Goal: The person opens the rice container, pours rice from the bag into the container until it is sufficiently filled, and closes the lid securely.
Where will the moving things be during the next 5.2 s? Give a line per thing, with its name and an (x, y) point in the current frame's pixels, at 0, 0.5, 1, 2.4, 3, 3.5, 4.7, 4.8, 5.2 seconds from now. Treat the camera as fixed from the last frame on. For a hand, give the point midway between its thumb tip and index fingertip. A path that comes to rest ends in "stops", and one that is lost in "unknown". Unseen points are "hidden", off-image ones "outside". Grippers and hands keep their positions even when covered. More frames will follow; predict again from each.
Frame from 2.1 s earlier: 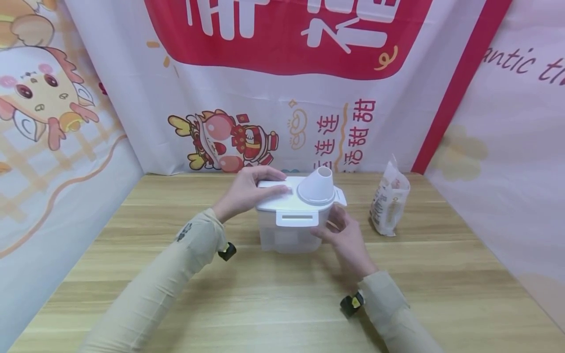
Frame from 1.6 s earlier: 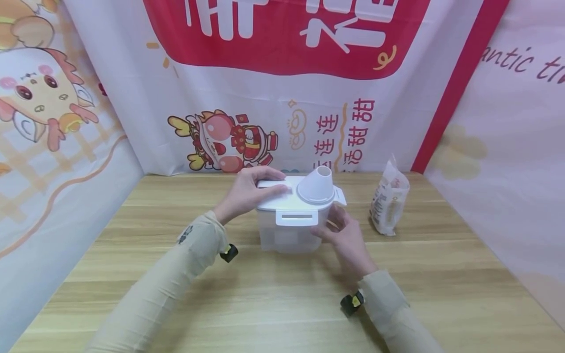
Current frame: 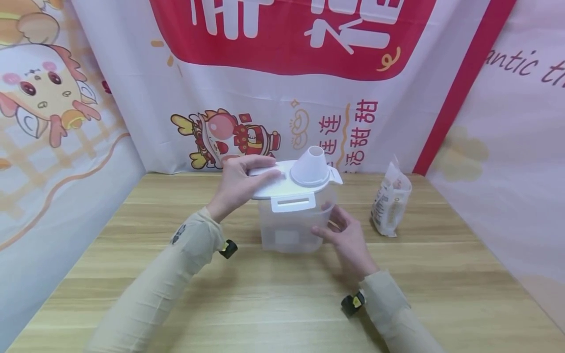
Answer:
white container lid with spout: (294, 179) (282, 177) (257, 178) (179, 198) (177, 208) (179, 213) (185, 220) stops
left hand: (274, 167) (258, 166) (233, 165) (161, 191) (159, 203) (162, 207) (171, 220) (171, 218) (173, 209)

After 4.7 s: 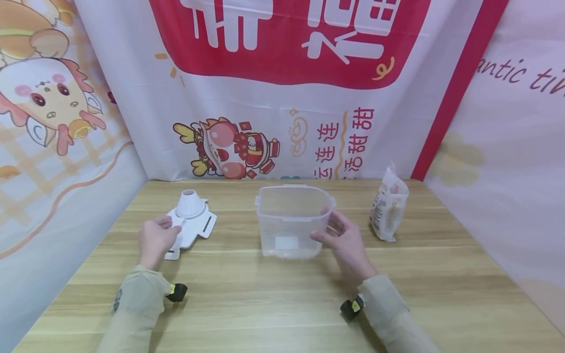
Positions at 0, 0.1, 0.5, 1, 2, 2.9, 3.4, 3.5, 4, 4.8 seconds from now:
left hand: (173, 224) (173, 222) (175, 213) (196, 198) (256, 217) (262, 211) stops
right hand: (312, 221) (312, 221) (311, 222) (313, 221) (313, 221) (313, 222) (314, 222) (313, 222) (313, 222) (327, 225)

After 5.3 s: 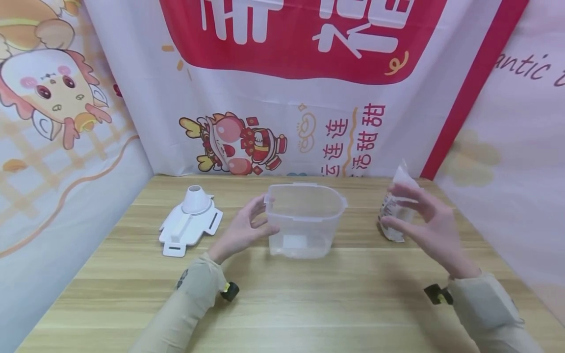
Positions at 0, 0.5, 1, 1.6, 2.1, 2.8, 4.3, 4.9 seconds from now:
right hand: (383, 204) (423, 196) (419, 203) (404, 208) (397, 209) (392, 211) (388, 210) (383, 211)

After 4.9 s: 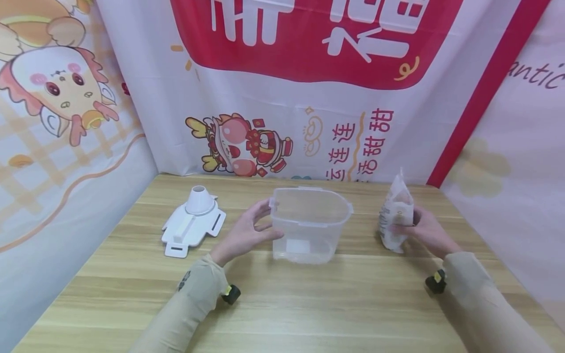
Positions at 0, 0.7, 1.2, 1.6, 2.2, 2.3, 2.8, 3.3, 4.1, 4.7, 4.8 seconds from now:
white rice bag: (396, 215) (382, 214) (377, 208) (373, 208) (371, 205) (372, 204) (367, 195) (360, 188) (347, 189) (342, 191) (342, 191)
right hand: (389, 218) (374, 219) (369, 211) (365, 211) (365, 208) (365, 207) (364, 199) (357, 195) (345, 192) stops

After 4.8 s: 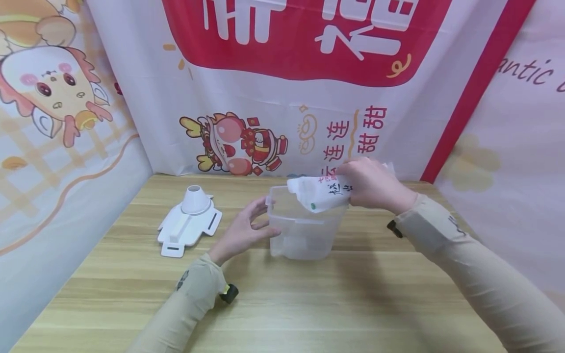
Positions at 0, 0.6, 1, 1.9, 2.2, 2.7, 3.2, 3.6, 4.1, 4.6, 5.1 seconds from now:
white rice bag: (335, 188) (335, 189) (333, 189) (332, 190) (331, 190) (330, 190) (323, 193) (318, 195) stops
right hand: (334, 189) (332, 189) (331, 189) (326, 192) (326, 193) (327, 190) (320, 192) stops

